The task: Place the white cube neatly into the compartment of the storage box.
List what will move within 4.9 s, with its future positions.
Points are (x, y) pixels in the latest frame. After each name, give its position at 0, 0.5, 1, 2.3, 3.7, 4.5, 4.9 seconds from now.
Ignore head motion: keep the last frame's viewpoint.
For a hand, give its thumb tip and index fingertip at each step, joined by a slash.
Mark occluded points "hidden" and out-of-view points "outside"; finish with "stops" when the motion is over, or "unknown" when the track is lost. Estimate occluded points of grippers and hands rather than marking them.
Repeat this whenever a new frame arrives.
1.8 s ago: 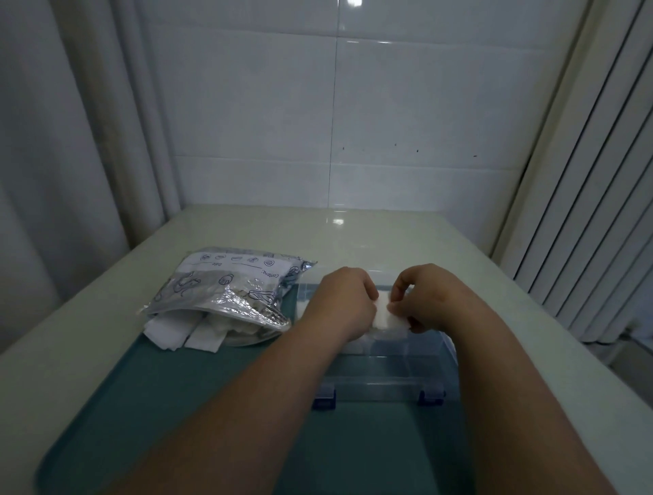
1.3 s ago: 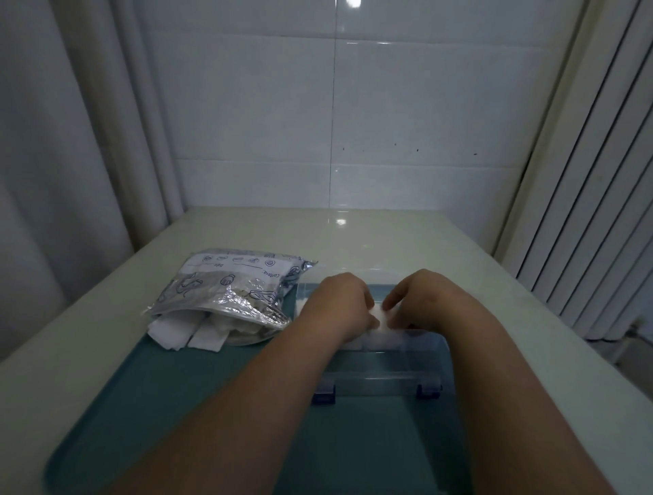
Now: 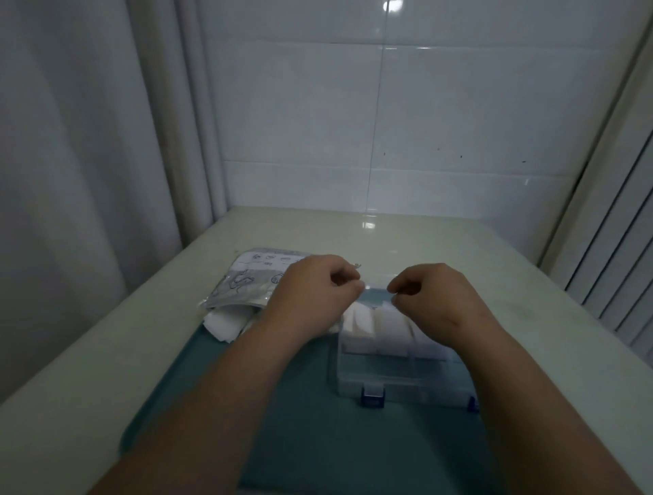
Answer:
silver foil bag: (253, 280) (253, 280) (257, 287) (265, 287) stops
left hand: (362, 280)/(364, 280) (250, 320)/(276, 327) (273, 324)/(290, 321) (285, 327)/(290, 313) (286, 315)/(293, 302) (281, 326)/(287, 313) (281, 324)/(290, 314)
right hand: (397, 293)/(386, 285) (334, 318)/(316, 316) (323, 327)/(308, 316) (322, 334)/(307, 320) stops

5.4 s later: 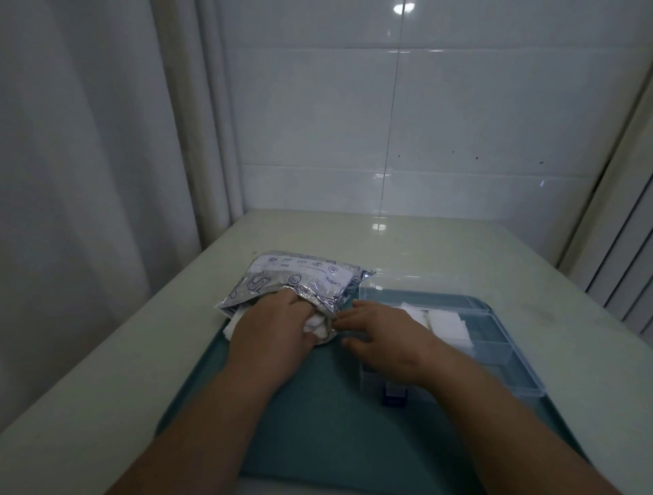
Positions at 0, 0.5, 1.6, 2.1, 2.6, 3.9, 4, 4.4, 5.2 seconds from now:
silver foil bag: (296, 282) (297, 282) (298, 280) (297, 281) (301, 282) (264, 285) stops
stack of white cotton pads: hidden hidden hidden hidden (306, 318) (345, 278) (347, 278) (364, 284) (349, 275)
left hand: (318, 332)/(313, 312) (307, 322)/(313, 311) (296, 321)/(305, 313) (291, 335)/(298, 320) (298, 319)/(293, 314) (342, 276)/(339, 267) (345, 276)/(344, 268) (353, 279)/(359, 268) (344, 274)/(340, 260)
right hand: (342, 334)/(324, 319) (343, 334)/(325, 319) (343, 333)/(325, 315) (342, 333)/(324, 314) (342, 336)/(327, 322) (399, 268)/(395, 267) (393, 270)/(389, 267) (373, 280)/(384, 272) (413, 263)/(408, 259)

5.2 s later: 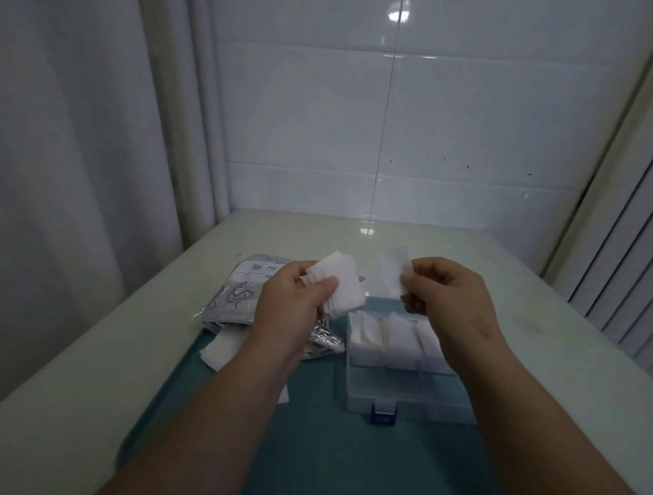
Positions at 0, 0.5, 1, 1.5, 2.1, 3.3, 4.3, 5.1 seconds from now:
stack of white cotton pads: (338, 283) (344, 288) (349, 290) (352, 291) (363, 311) (367, 335) stops
left hand: (333, 281)/(330, 267) (341, 286)/(336, 271) (342, 289)/(346, 274) (351, 292)/(347, 273) (349, 268)/(352, 266) (337, 293)/(350, 289) (342, 284)/(349, 294) (340, 285)/(350, 294)
right hand: (405, 272)/(400, 268) (377, 280)/(371, 279) (370, 287)/(378, 290) (371, 286)/(380, 285) (374, 314)/(374, 301) (354, 348)/(361, 320) (351, 351)/(357, 325) (351, 349)/(364, 317)

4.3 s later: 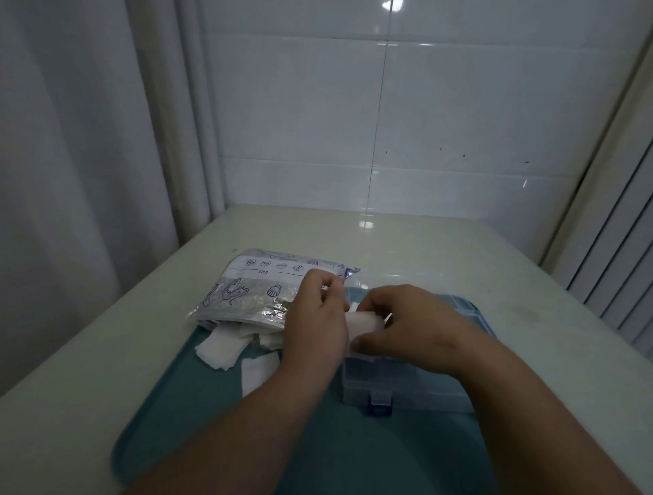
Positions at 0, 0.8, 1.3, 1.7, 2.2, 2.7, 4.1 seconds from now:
stack of white cotton pads: (363, 329) (363, 328) (364, 332) (366, 329) (368, 326) (373, 288) (478, 324)
left hand: (336, 276)/(344, 286) (334, 277)/(345, 286) (333, 291)/(347, 280) (340, 288)/(350, 284) (343, 290)/(358, 282) (363, 288)/(354, 256) (458, 317)/(465, 310)
right hand: (346, 342)/(352, 316) (347, 341)/(359, 308) (349, 351)/(356, 311) (350, 348)/(356, 313) (349, 340)/(355, 310) (377, 295)/(387, 275) (477, 312)/(477, 312)

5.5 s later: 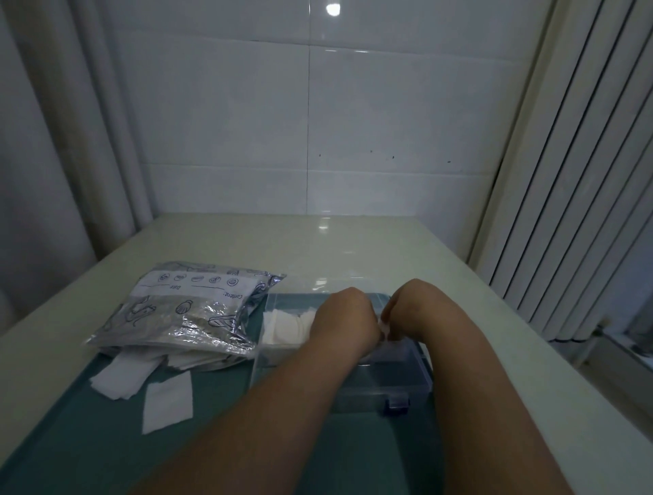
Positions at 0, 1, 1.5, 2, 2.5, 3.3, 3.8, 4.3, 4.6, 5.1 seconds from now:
silver foil bag: (186, 310) (186, 310) (186, 310) (206, 307) (187, 306) (194, 283) (188, 286) (177, 296) (180, 307) (180, 316)
left hand: (376, 335)/(363, 329) (326, 293)/(327, 283) (241, 288)/(243, 287) (145, 290)/(118, 278) (128, 308)/(134, 307) (137, 282)/(128, 263) (109, 258)/(136, 255) (118, 258)/(136, 256) (124, 268)/(133, 259) (130, 276)/(150, 266)
right hand: (392, 338)/(394, 317) (357, 301)/(351, 293) (287, 304)/(283, 297) (229, 326)/(224, 319) (228, 329)/(224, 327) (217, 265)/(227, 284) (201, 328)/(220, 275) (180, 282)/(197, 270) (185, 310)/(197, 285) (230, 263)/(233, 279)

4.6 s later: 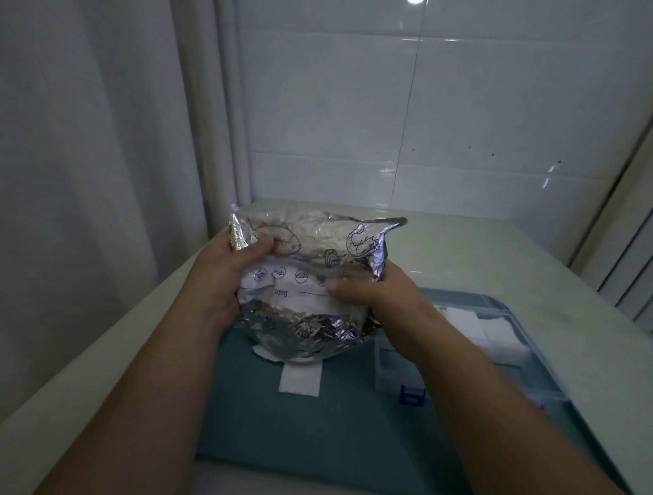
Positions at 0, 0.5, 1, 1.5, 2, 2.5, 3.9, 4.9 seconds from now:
silver foil bag: (308, 283) (311, 290) (314, 294) (311, 280) (307, 256) (304, 271) (316, 277) (316, 277)
small bunch of white cotton pads: hidden hidden hidden hidden (286, 331) (286, 331) (277, 330) (307, 279)
stack of white cotton pads: hidden hidden hidden hidden (331, 332) (331, 332) (312, 336) (337, 273)
left hand: (274, 241)/(276, 235) (279, 249)/(289, 243) (288, 233)/(287, 233) (285, 241)/(282, 246) (277, 261)/(274, 257) (266, 266)/(246, 251) (292, 333)/(287, 321) (309, 273)/(313, 266)
right hand: (326, 285)/(330, 264) (366, 247)/(372, 262) (356, 250)/(353, 261) (327, 261)/(339, 268) (357, 259)/(384, 235) (355, 292)/(351, 285) (311, 343)/(325, 345) (354, 278)/(356, 270)

